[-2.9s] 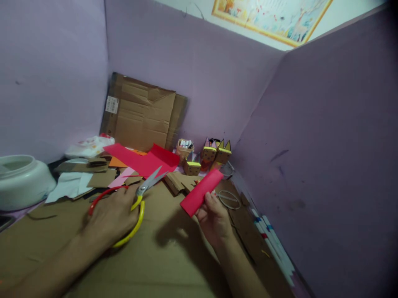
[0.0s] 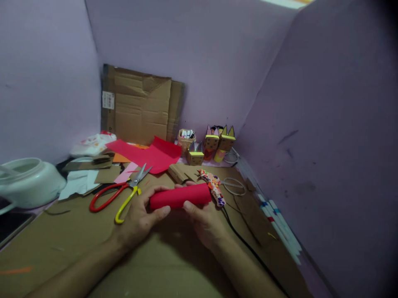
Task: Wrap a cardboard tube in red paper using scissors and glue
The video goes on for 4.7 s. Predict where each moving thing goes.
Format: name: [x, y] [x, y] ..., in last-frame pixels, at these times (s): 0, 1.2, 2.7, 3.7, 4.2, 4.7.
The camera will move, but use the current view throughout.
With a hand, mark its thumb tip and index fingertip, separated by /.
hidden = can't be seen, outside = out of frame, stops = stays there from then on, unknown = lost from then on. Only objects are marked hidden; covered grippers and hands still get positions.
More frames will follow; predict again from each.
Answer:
red paper-wrapped cardboard tube: [180, 198] [193, 200] [185, 200] [186, 199] [194, 197] [193, 191]
scissors with red and yellow handles: [126, 192] [126, 192] [126, 192] [128, 192] [124, 179] [152, 206]
left hand: [171, 205]/[168, 190] [171, 210]/[171, 200] [165, 201]/[169, 183] [124, 199]/[131, 188] [120, 186]/[126, 169] [147, 208]/[163, 187]
right hand: [184, 204]/[188, 184] [177, 209]/[184, 203] [167, 218]/[174, 202] [182, 208]/[179, 187] [193, 195]/[186, 190] [192, 205]/[188, 184]

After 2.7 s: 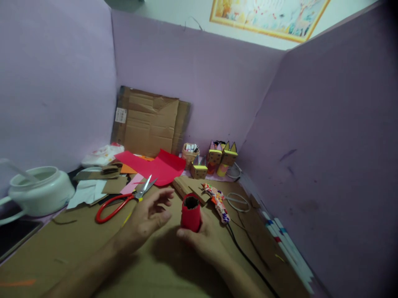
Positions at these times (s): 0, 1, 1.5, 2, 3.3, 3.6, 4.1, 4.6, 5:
red paper-wrapped cardboard tube: [191, 214] [192, 212] [200, 210] [200, 205] [197, 210] [197, 207] [200, 204] [203, 201] [204, 200]
scissors with red and yellow handles: [129, 202] [134, 203] [133, 189] [159, 218] stops
left hand: [173, 213]/[176, 195] [130, 210]/[136, 200] [128, 197]/[134, 179] [154, 220]/[171, 199] [157, 219]/[172, 203] [155, 219]/[172, 201] [153, 219]/[169, 200] [152, 220]/[171, 203] [147, 222]/[170, 203]
right hand: [174, 232]/[180, 216] [189, 222]/[185, 200] [200, 209]/[192, 204] [199, 219]/[194, 197] [192, 220]/[190, 200] [192, 219]/[190, 201] [193, 216]/[196, 196] [197, 209]/[203, 193] [198, 208]/[206, 193]

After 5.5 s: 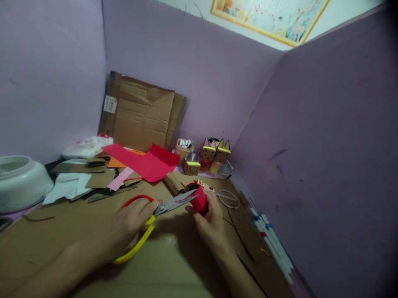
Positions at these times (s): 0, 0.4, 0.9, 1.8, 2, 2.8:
right hand: [190, 205]/[192, 192] [192, 206]/[193, 190] [191, 206]/[195, 188] [193, 204]/[195, 185] [191, 205]/[196, 184] [191, 206]/[193, 188]

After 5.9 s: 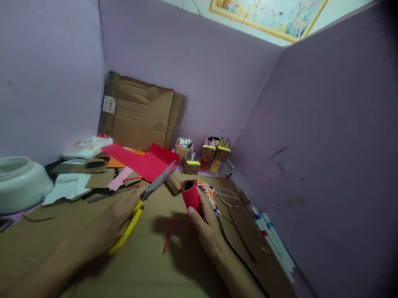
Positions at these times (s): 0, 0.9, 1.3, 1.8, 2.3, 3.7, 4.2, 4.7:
red paper-wrapped cardboard tube: [191, 197] [191, 203] [190, 203] [192, 203] [194, 203] [191, 205] [188, 215] [178, 243]
scissors with red and yellow handles: hidden [147, 217] [147, 217] [147, 216] [148, 216] [131, 200] [131, 198] [135, 201]
right hand: [189, 208]/[192, 186] [188, 210]/[187, 192] [187, 211]/[185, 192] [187, 209]/[189, 191] [189, 208]/[192, 191] [184, 213]/[187, 193] [193, 212]/[184, 201] [175, 228]/[162, 227]

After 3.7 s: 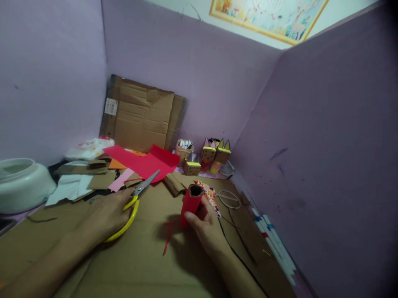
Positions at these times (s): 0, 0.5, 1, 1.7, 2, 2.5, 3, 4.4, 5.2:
red paper-wrapped cardboard tube: [191, 206] [189, 216] [178, 244] [175, 246] [180, 241] [172, 243] [181, 224] [191, 227] [204, 209]
scissors with red and yellow handles: [132, 201] [132, 199] [135, 202] [137, 203] [136, 203] [143, 206] hidden [133, 197] [123, 211]
left hand: [134, 204]/[137, 199] [135, 200]/[137, 195] [151, 209]/[149, 192] [150, 207]/[150, 193] [157, 201]/[151, 193] [162, 201]/[160, 203] unknown
right hand: [185, 214]/[187, 194] [193, 213]/[185, 203] [175, 229]/[162, 228] [175, 234]/[162, 227] [181, 222]/[164, 223] [175, 216]/[157, 228] [170, 244]/[175, 211] [203, 207]/[188, 200] [213, 190]/[206, 190]

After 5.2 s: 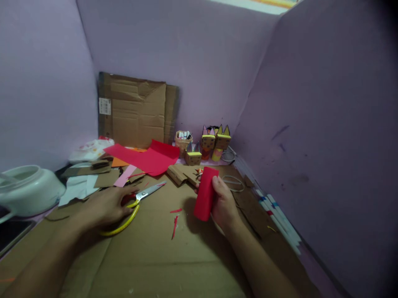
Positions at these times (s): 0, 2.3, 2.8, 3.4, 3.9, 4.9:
red paper-wrapped cardboard tube: [206, 194] [198, 201] [189, 195] [182, 193] [177, 208] [191, 189]
right hand: [212, 175]/[206, 176] [196, 199]/[197, 179] [204, 185]/[204, 174] [183, 203]/[187, 188] [186, 198]/[178, 199] [197, 191]/[195, 181]

